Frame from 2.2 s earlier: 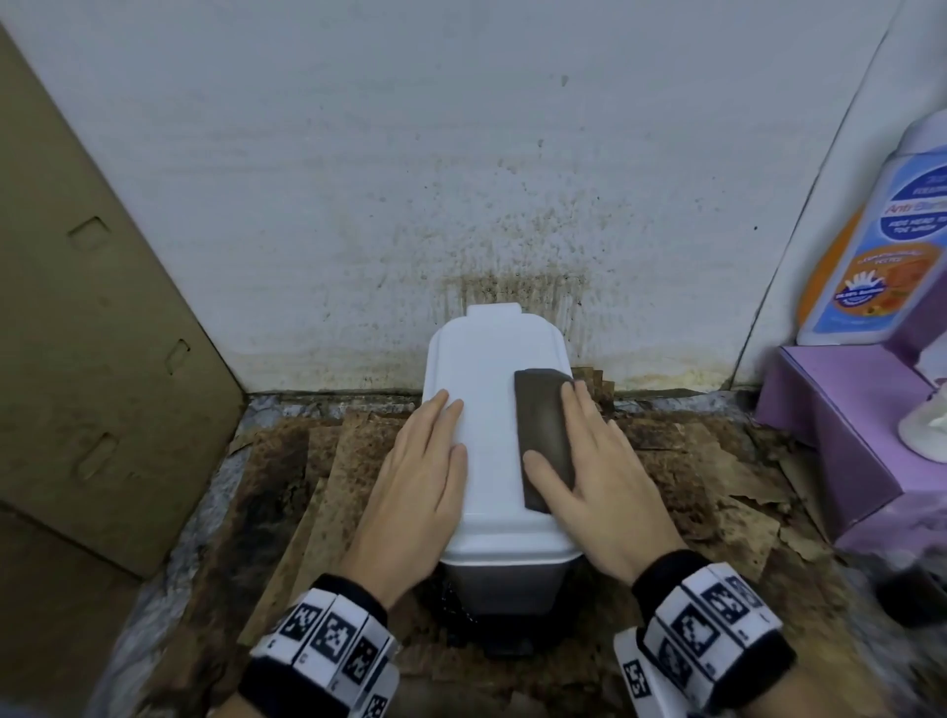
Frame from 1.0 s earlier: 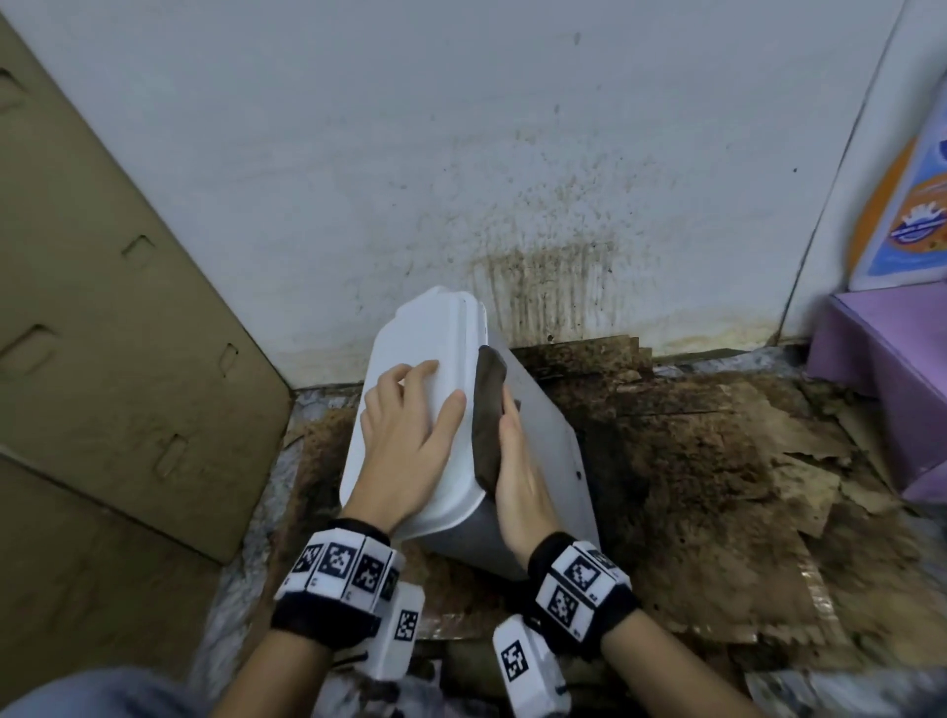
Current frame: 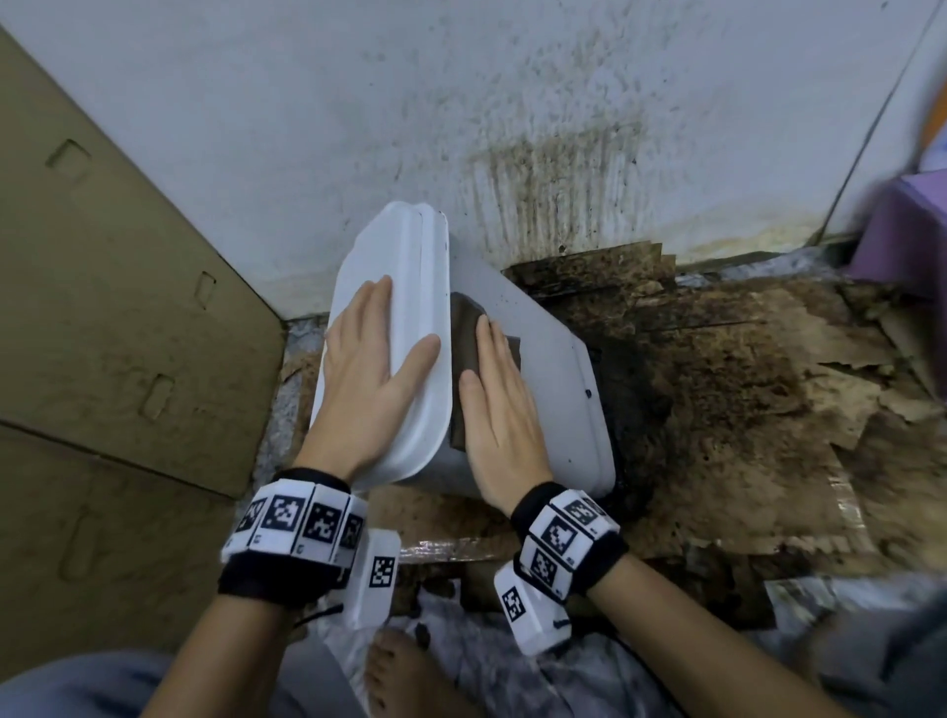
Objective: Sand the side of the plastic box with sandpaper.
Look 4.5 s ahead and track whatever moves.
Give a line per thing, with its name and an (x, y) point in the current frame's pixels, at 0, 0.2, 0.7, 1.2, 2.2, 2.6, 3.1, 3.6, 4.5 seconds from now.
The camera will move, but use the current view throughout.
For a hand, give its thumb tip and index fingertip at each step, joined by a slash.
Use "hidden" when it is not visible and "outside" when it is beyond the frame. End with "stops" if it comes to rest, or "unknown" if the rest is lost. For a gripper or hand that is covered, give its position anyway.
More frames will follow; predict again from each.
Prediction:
dark folded sandpaper: (469, 355) (496, 382) (528, 387) (529, 399) (507, 391) (565, 414) (469, 379) (574, 418) (487, 383)
right hand: (470, 374)/(482, 322) (504, 393)/(509, 346) (530, 395)/(545, 363) (542, 411)/(545, 371) (517, 407)/(522, 362) (566, 422)/(580, 389) (477, 393)/(487, 343) (575, 429)/(589, 399) (498, 397)/(503, 347)

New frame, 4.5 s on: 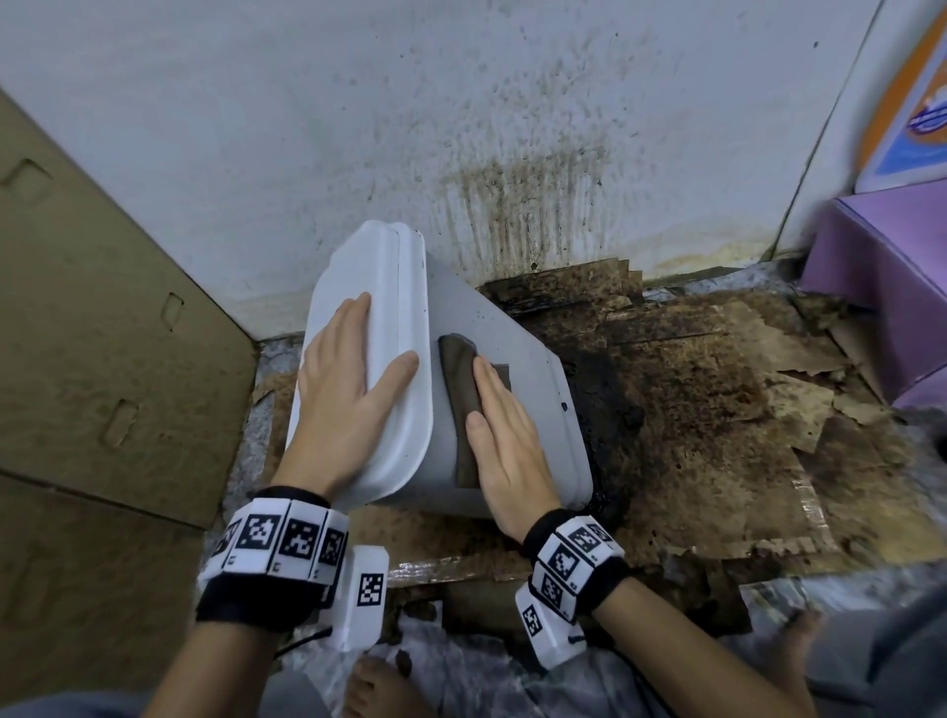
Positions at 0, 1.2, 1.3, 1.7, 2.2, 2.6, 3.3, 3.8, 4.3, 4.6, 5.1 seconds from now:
dark folded sandpaper: (463, 400) (442, 385) (438, 360) (421, 293) (525, 357) (507, 352) (516, 344) (512, 336) (437, 284) (490, 324) (519, 361)
left hand: (405, 351)/(364, 292) (392, 351)/(355, 292) (393, 351)/(357, 292) (383, 353)/(345, 296) (386, 353)/(351, 292) (394, 348)/(359, 286) (393, 350)/(359, 287) (397, 349)/(364, 285) stops
right hand: (474, 413)/(478, 364) (448, 397)/(459, 349) (441, 372)/(452, 328) (418, 305)/(435, 268) (526, 369)/(531, 346) (512, 368)/(515, 341) (518, 358)/(524, 334) (518, 342)/(523, 326) (444, 296)/(445, 265) (490, 337)/(498, 307) (518, 370)/(527, 345)

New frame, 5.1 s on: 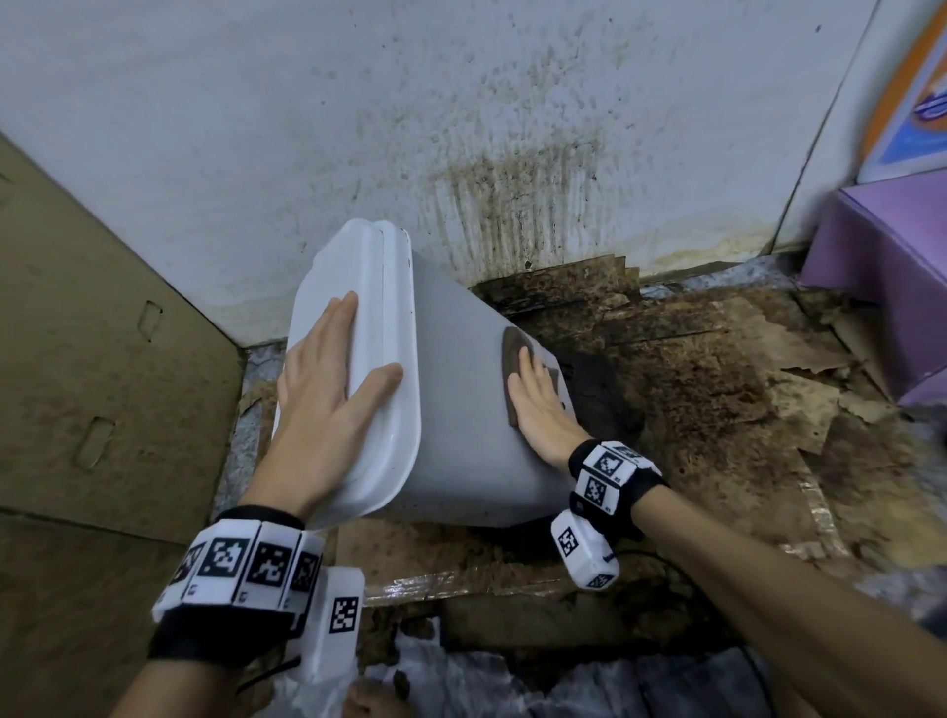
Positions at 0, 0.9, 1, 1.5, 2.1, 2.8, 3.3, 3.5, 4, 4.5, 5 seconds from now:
white lidded plastic bin: (422, 385) (420, 391) (419, 393) (416, 387) (416, 392) (400, 394) (403, 397) (403, 397) (408, 390) stops
dark folded sandpaper: (515, 367) (556, 436) (554, 434) (437, 398) (451, 362) (406, 307) (403, 272) (401, 278) (409, 364) (492, 409) (427, 390)
right hand: (513, 378)/(523, 350) (555, 452)/(564, 416) (554, 451)/(561, 414) (441, 419)/(446, 367) (465, 360)/(449, 329) (401, 292)/(396, 252) (389, 241)/(385, 215) (392, 253)/(383, 210) (419, 393)/(412, 336) (506, 429)/(496, 384) (438, 418)/(427, 362)

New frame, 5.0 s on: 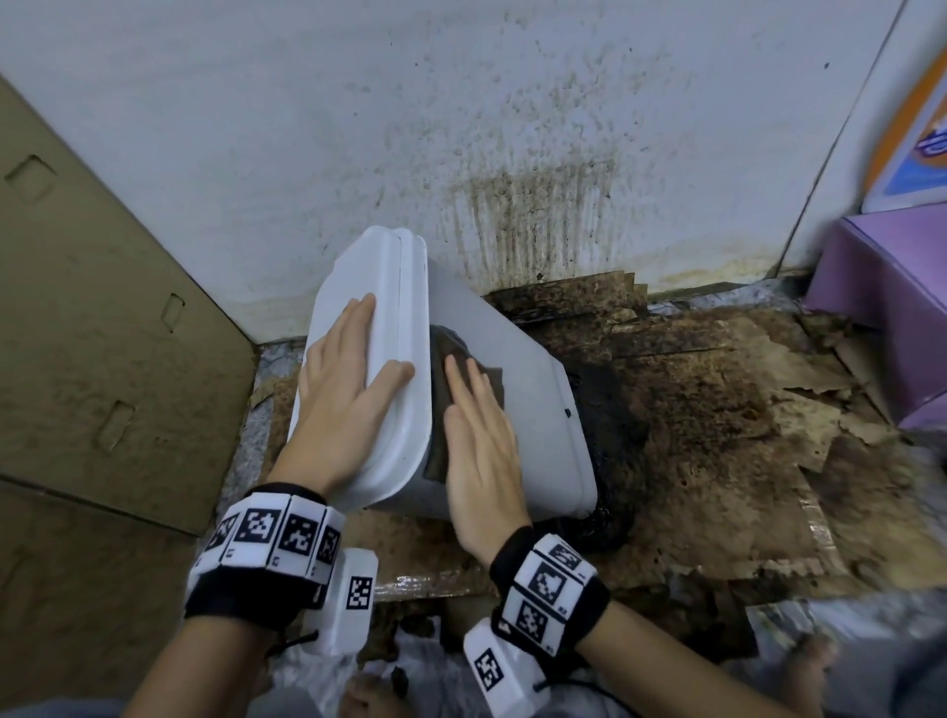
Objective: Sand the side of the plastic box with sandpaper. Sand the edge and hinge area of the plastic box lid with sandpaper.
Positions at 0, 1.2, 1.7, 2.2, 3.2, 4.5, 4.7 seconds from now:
white lidded plastic bin: (434, 385) (437, 385) (435, 389) (441, 386) (534, 376) stops
dark folded sandpaper: (447, 385) (462, 392) (483, 395) (499, 363) (610, 299) (628, 329) (629, 293)
left hand: (401, 360)/(368, 292) (400, 359)/(370, 292) (399, 359)/(369, 292) (432, 351)/(394, 282) (459, 337)/(430, 313) (492, 341)/(451, 307) (477, 351)/(415, 336)
right hand: (457, 411)/(448, 359) (468, 412)/(481, 365) (492, 413)/(493, 383) (515, 375)/(489, 397) (588, 309)/(609, 256) (567, 342)/(645, 287) (582, 305)/(646, 255)

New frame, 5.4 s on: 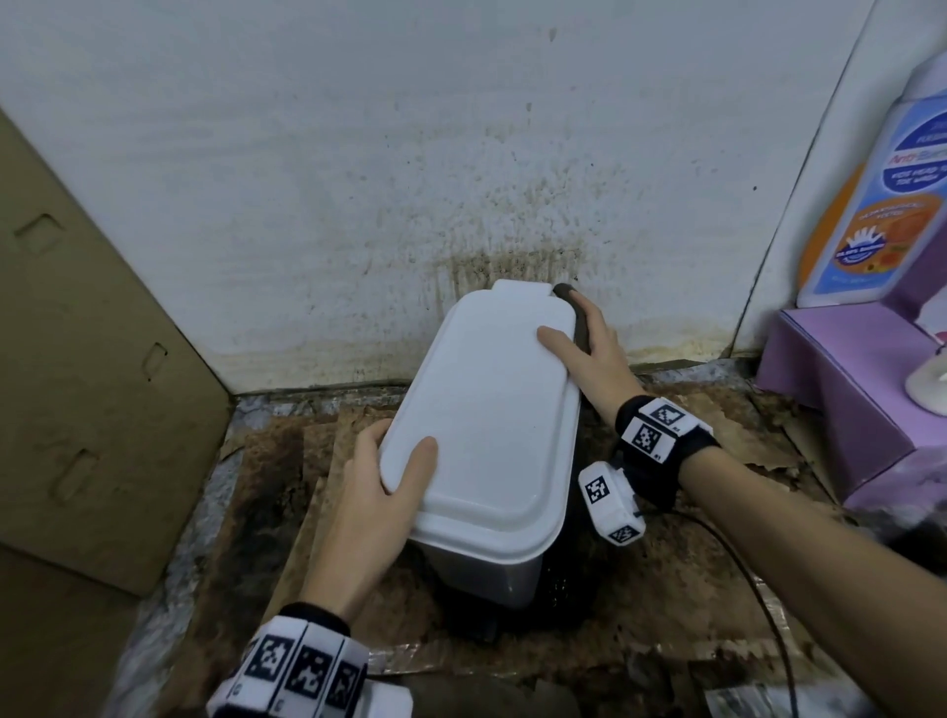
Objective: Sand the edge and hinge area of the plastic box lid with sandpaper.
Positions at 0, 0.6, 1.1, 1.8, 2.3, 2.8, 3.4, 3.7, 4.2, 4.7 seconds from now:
white lidded plastic bin: (488, 441) (508, 440) (513, 447) (503, 442) (511, 435) (513, 436) (442, 441) (428, 436) (413, 433) (398, 433)
dark folded sandpaper: (574, 314) (638, 354) (647, 367) (645, 332) (676, 385) (674, 383) (538, 395) (554, 363) (469, 404) (455, 397)
left hand: (427, 438)/(407, 418) (409, 398)/(420, 392) (408, 396)/(376, 388) (415, 433)/(383, 407) (389, 358)/(369, 345) (384, 366)/(361, 346) (493, 349)/(467, 291) (448, 348)/(431, 290) (418, 342)/(405, 287) (391, 343)/(382, 289)
right hand: (537, 322)/(565, 287) (597, 357)/(644, 322) (616, 367)/(655, 343) (618, 326)/(625, 306) (662, 386)/(681, 356) (675, 387)/(673, 351) (563, 361)/(544, 325) (576, 357)/(576, 315) (480, 383)/(483, 336) (460, 399)/(457, 351)

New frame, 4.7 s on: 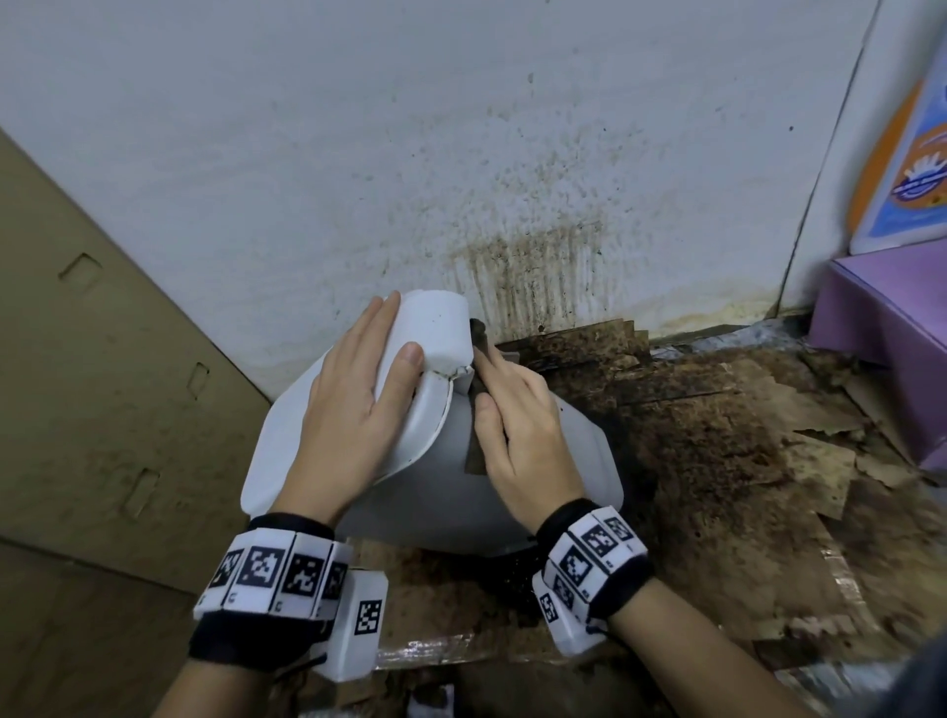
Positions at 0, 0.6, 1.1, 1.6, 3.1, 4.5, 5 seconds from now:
dark folded sandpaper: (479, 392) (503, 402) (527, 409) (478, 402) (515, 410) (553, 427) (575, 439)
left hand: (407, 346)/(394, 291) (383, 351)/(374, 296) (366, 351)/(359, 296) (367, 350)/(358, 298) (357, 349)/(352, 297) (367, 344)/(364, 294) (365, 345)/(365, 292)
right hand: (485, 394)/(477, 345) (515, 408)/(507, 363) (538, 419)/(535, 379) (492, 411)/(486, 362) (530, 416)/(522, 376) (564, 447)/(560, 405) (587, 456)/(584, 419)

